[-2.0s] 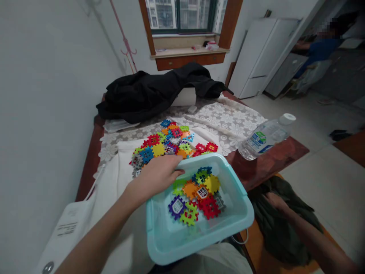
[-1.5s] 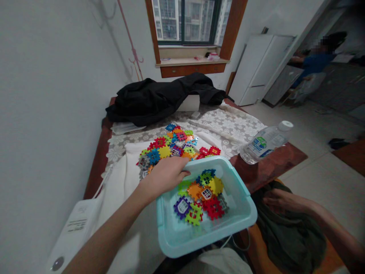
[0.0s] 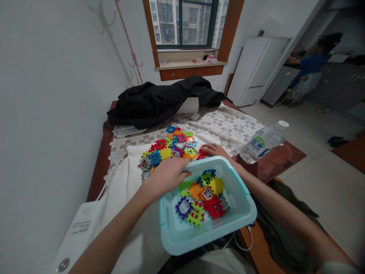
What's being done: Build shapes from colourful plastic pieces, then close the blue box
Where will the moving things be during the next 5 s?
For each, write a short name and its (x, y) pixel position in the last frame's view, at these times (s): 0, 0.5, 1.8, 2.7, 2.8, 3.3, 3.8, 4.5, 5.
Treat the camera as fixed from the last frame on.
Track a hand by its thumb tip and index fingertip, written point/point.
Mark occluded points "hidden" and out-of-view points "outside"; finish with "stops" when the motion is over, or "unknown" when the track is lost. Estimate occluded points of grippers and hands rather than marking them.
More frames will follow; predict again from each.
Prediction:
light blue plastic box: (206, 204) (205, 202) (208, 204) (210, 204) (209, 204) (209, 203) (209, 204) (201, 186) (199, 179)
bunch of red and yellow plastic pieces: (204, 154) (203, 154) (204, 153) (203, 147) (202, 149) (204, 148) (201, 203) hidden hidden
right hand: (205, 159)/(199, 151) (205, 160)/(199, 151) (207, 159)/(202, 152) (200, 149)/(197, 145) (199, 152)/(199, 147) (202, 151)/(204, 150) (207, 217)/(186, 209) (173, 146)/(169, 132) (180, 143)/(173, 140)

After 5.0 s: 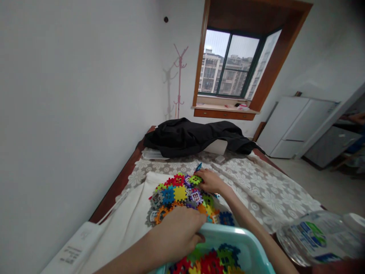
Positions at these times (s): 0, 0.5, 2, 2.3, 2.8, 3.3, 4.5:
light blue plastic box: (217, 254) (216, 247) (214, 250) stops
bunch of yellow, blue and mixed plastic pieces: (198, 183) (204, 181) (191, 193) (190, 195) (191, 196) (191, 195) (197, 198)
right hand: (201, 185)/(194, 178) (206, 178)/(199, 174) (188, 198)/(181, 182) (183, 196)/(177, 178) (183, 205)/(180, 179) (188, 204)/(184, 185) (195, 208)/(188, 192)

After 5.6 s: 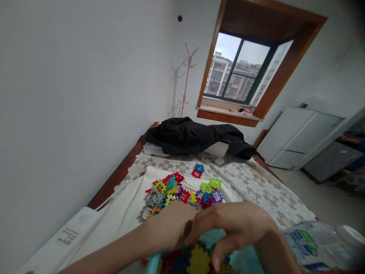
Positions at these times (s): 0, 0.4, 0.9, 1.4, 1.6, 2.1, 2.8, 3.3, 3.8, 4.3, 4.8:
light blue plastic box: (214, 253) (205, 251) (205, 251) (205, 251) (205, 250) (205, 251) (206, 251) (206, 251) (206, 251) (206, 252) hidden
bunch of yellow, blue and mixed plastic pieces: (200, 256) (187, 259) (187, 259) (187, 259) (187, 259) (187, 259) (187, 259) (187, 259) (187, 259) (187, 259) hidden
bunch of green, purple and red plastic pieces: (210, 193) (208, 194) (205, 195) (205, 195) (205, 197) (204, 197) (204, 199) (204, 200) (203, 179) (206, 178) (201, 229)
right hand: outside/(183, 250) (208, 205)/(203, 178) (210, 209)/(199, 184) (209, 209)/(202, 187) (207, 211)/(201, 189) (205, 208)/(203, 190) (206, 213)/(200, 196) (205, 216)/(195, 199) (204, 179)/(204, 170) (207, 177)/(207, 163) (207, 235)/(194, 202)

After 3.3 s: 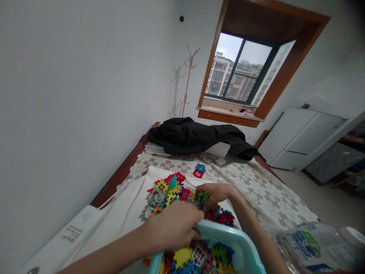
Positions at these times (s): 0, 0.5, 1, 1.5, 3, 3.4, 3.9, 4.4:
light blue plastic box: (207, 250) (207, 250) (207, 251) hidden (208, 251) (207, 251) (208, 264) outside
bunch of green, purple and red plastic pieces: (205, 199) (205, 179) (207, 178) (204, 228) (201, 272) stops
small bunch of blue and red plastic pieces: (200, 170) (200, 170) (200, 170) (200, 170) (198, 173) (198, 170) (194, 201) hidden
right hand: (206, 216)/(196, 199) (206, 179)/(205, 170) (209, 177)/(208, 163) (210, 235)/(196, 201) (196, 176)/(196, 172) (198, 173)/(199, 170) (192, 211)/(189, 190) (190, 211)/(187, 195)

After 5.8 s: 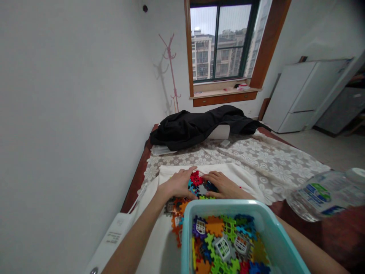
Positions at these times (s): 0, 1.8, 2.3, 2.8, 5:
bunch of red, teal and mixed plastic pieces: (192, 183) (222, 215) (232, 247) (233, 250) hidden
bunch of grey, teal and orange plastic pieces: hidden (174, 199) (174, 199) (174, 199) (168, 207)
left hand: (197, 201)/(196, 170) (222, 229)/(238, 212) outside/(255, 246) (224, 211)/(236, 201) (221, 217)/(226, 210)

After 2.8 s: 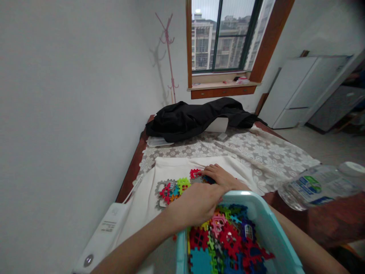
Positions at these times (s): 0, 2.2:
light blue plastic box: (233, 237) (224, 232)
bunch of grey, teal and orange plastic pieces: (169, 192) (163, 198)
left hand: (220, 202)/(232, 193) (216, 207)/(221, 201)
right hand: (206, 184)/(200, 177) (165, 211)/(147, 193)

